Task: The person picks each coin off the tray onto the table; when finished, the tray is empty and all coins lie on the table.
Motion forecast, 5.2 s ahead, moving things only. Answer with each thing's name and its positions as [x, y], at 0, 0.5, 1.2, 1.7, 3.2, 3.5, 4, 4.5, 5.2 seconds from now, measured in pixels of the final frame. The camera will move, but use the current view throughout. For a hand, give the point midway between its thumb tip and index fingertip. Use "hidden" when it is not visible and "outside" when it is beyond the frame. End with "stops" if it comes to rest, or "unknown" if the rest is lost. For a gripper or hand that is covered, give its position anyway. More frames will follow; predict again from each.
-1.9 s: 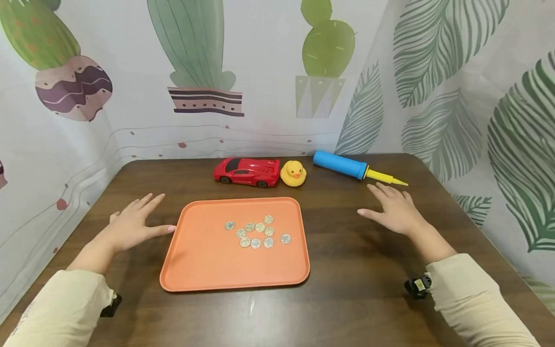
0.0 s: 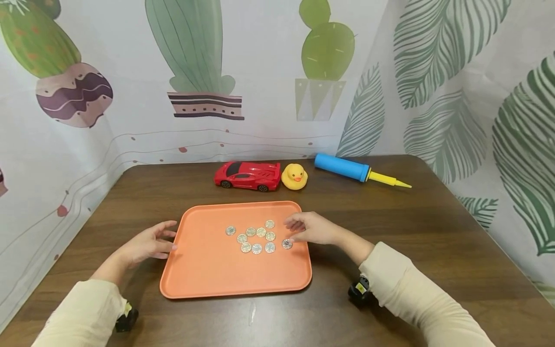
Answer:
silver coin: [287, 244] [287, 244] [287, 243] [287, 243] [307, 214] [317, 209] [322, 208] stops
right hand: [287, 233] [285, 240] [287, 244] [286, 244] [309, 211] [319, 207] [324, 205] stops

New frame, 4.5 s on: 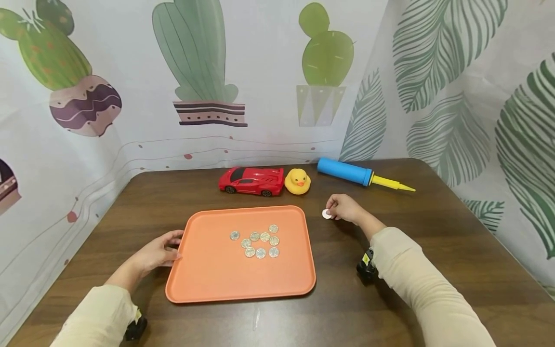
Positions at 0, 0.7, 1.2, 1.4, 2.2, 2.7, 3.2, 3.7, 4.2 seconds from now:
right hand: [329, 211] [328, 214] [327, 212] [327, 210] [312, 202] [296, 210] [283, 220] [278, 228] [275, 230]

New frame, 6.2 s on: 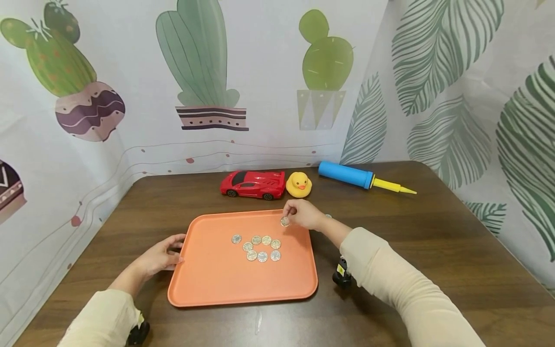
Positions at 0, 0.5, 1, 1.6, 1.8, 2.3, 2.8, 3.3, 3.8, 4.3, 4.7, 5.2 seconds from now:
pale gold coin: [285, 222] [304, 215] [326, 211] [343, 212] [345, 213] stops
right hand: [288, 218] [306, 212] [328, 209] [345, 210] [348, 211] [349, 214] [350, 214] [349, 213] [341, 209] [324, 211] [307, 218] [289, 230]

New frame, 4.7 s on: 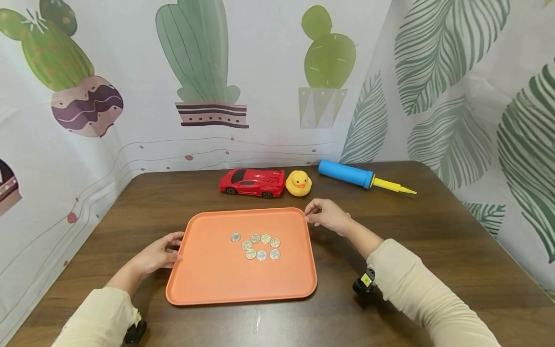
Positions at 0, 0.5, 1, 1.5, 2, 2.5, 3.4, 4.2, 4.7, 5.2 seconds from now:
pale gold coin: [275, 243] [275, 243] [275, 243] [275, 243] [275, 243] [277, 242] [290, 234] [321, 223] [346, 217] [365, 214]
right hand: [307, 217] [288, 228] [279, 237] [276, 243] [277, 244] [278, 242] [292, 233] [324, 221] [349, 216] [368, 212]

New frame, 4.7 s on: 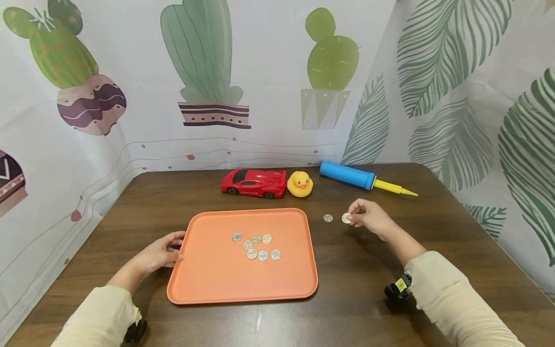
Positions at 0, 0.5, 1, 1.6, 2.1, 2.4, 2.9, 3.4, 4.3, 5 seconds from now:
pale gold coin: [347, 218] [366, 215] [371, 217] [366, 218] stops
right hand: [351, 217] [369, 213] [374, 215] [370, 217] [371, 214] [371, 210] [351, 205] [321, 206] [277, 220] [269, 236]

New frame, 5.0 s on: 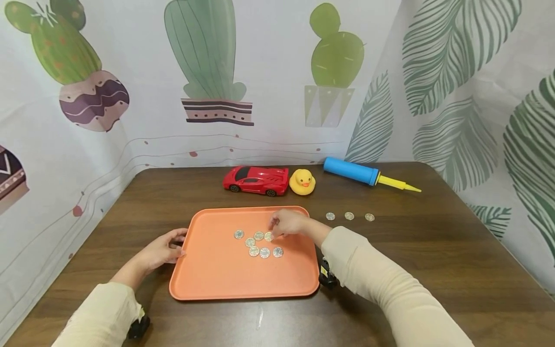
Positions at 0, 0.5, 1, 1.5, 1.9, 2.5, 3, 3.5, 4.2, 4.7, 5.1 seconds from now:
pale gold coin: [269, 236] [269, 236] [271, 236] [279, 227] [292, 222] [320, 218] [354, 207] [378, 206] [390, 215] stops
right hand: [271, 234] [270, 237] [274, 234] [282, 225] [294, 220] [324, 215] [358, 207] [382, 205] [394, 213] [393, 219] [395, 221]

